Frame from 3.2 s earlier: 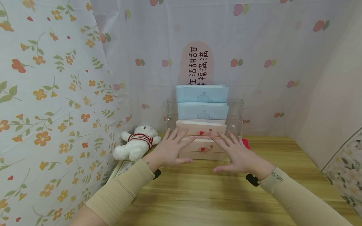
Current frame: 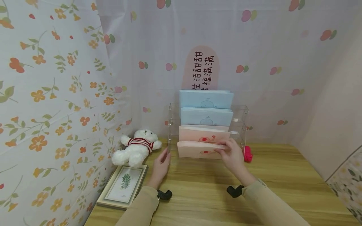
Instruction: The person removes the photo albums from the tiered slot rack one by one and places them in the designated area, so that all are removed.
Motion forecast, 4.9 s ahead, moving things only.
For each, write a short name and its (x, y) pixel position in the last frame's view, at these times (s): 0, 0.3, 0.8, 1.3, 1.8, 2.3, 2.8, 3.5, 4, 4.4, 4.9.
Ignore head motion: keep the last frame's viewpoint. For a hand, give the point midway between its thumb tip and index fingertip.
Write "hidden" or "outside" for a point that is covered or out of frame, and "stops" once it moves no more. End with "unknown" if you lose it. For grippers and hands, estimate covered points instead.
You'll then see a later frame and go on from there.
pink elephant photo album: (202, 151) (201, 162) (203, 177) (203, 176) (202, 178) (201, 181) stops
right hand: (219, 148) (219, 155) (217, 168) (216, 165) (214, 166) (211, 170) (211, 172) (219, 154) (228, 133) (222, 130) (215, 131)

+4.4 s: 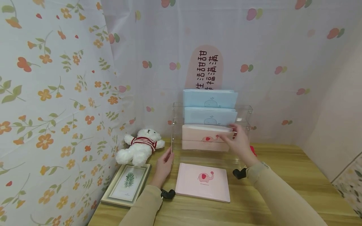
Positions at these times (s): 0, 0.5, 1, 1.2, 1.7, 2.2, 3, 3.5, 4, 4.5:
pink elephant photo album: (207, 138) (206, 138) (207, 138) (206, 139) (205, 135) (204, 139) (201, 182) (201, 206) (202, 208) (206, 212)
right hand: (226, 130) (219, 131) (218, 133) (218, 134) (219, 131) (223, 136) (220, 175) (215, 194) (217, 200) (218, 202)

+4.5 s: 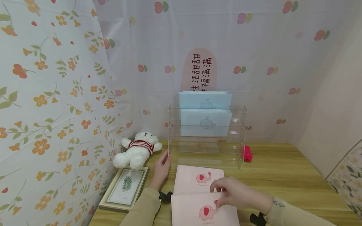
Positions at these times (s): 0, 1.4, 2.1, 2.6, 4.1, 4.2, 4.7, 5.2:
blue whale photo album: (205, 122) (205, 122) (205, 122) (205, 122) (205, 115) (205, 114) (219, 119) (267, 130)
right hand: (215, 202) (214, 186) (230, 119) (227, 113) (216, 111) (218, 110) (241, 117) (294, 135)

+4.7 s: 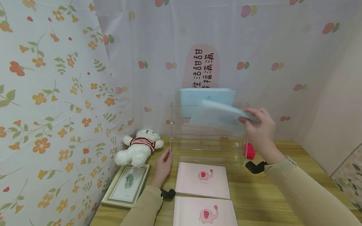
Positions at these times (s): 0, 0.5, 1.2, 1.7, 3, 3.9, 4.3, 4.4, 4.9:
blue whale photo album: (222, 117) (272, 128) (292, 148) (287, 156) (282, 162) (289, 158) stops
right hand: (244, 115) (299, 133) (315, 149) (308, 155) (291, 149) (226, 92) (220, 92) stops

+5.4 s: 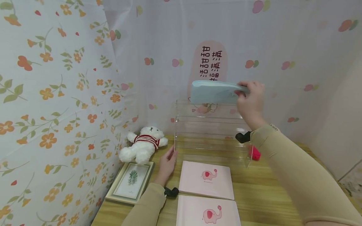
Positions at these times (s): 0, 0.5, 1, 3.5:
blue whale photo album: (218, 93) (235, 122) (249, 164) hidden
right hand: (241, 89) (258, 120) (272, 165) unknown

